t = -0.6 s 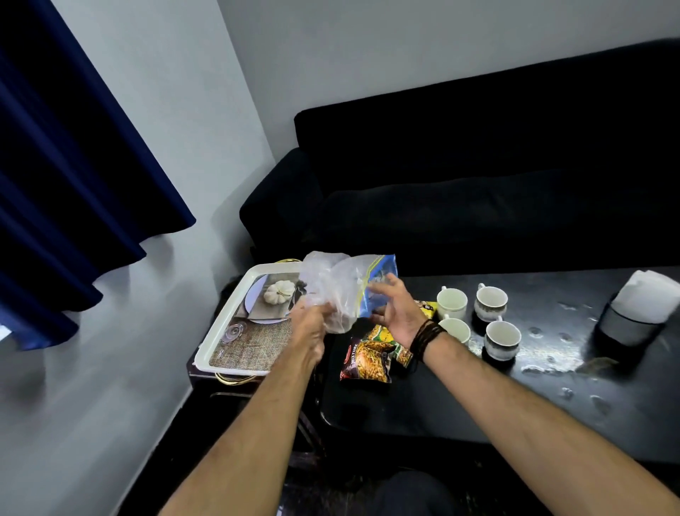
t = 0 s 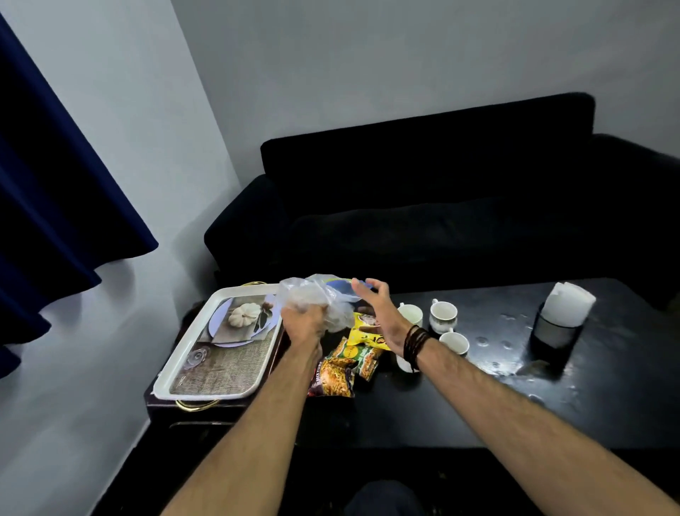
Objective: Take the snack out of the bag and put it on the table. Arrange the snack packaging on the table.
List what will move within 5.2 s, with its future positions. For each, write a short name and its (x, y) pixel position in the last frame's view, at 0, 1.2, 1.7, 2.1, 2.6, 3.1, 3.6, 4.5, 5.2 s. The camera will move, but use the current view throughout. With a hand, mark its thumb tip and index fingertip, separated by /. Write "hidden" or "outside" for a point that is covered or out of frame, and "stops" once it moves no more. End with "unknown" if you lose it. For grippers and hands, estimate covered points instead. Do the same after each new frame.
clear plastic zip bag: (319, 298) outside outside outside outside outside hidden hidden hidden
brown and red snack packet: (334, 379) (334, 379) (334, 379) (334, 379) (334, 379) (334, 379) (334, 379) (327, 374) (321, 366)
left hand: (324, 313)/(321, 308) outside outside outside outside (573, 386)/(566, 359) (364, 375)/(349, 353) (342, 386)/(313, 364) (317, 388)/(314, 358)
right hand: (351, 284)/(358, 286) outside outside outside outside (648, 379)/(654, 359) (416, 344)/(414, 325) (352, 351)/(361, 332) (354, 376)/(352, 349)

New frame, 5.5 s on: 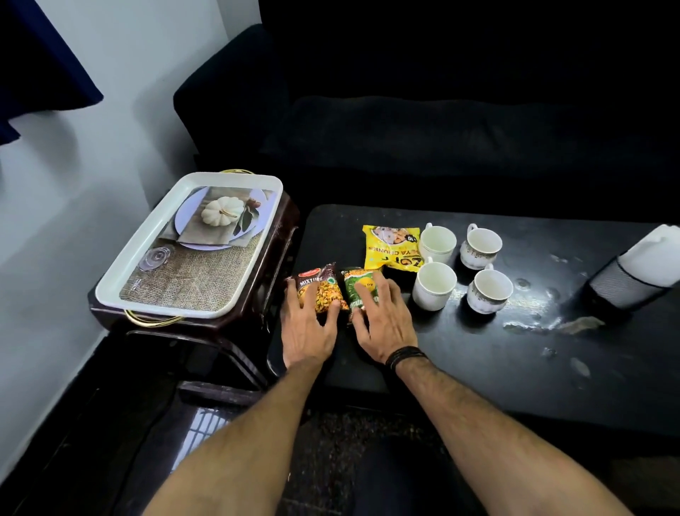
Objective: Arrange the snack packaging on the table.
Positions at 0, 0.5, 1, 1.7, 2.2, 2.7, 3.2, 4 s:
yellow snack packet: (392, 247) (392, 247) (392, 247) (392, 247) (392, 234) (359, 235) stops
green snack packet: (363, 290) (365, 291) (369, 297) (364, 295) (377, 302) (377, 302) (375, 291) (384, 291)
brown and red snack packet: (320, 290) (325, 290) (327, 289) (323, 288) (328, 289) stops
left hand: (336, 302)/(315, 284) (333, 307)/(314, 271) (338, 299)/(318, 272) stops
right hand: (356, 310)/(362, 286) (360, 307)/(365, 283) (359, 315)/(371, 296) (353, 309)/(371, 282) (362, 235)/(385, 216) (348, 248)/(351, 222) (357, 289)/(367, 267) (363, 300)/(375, 273)

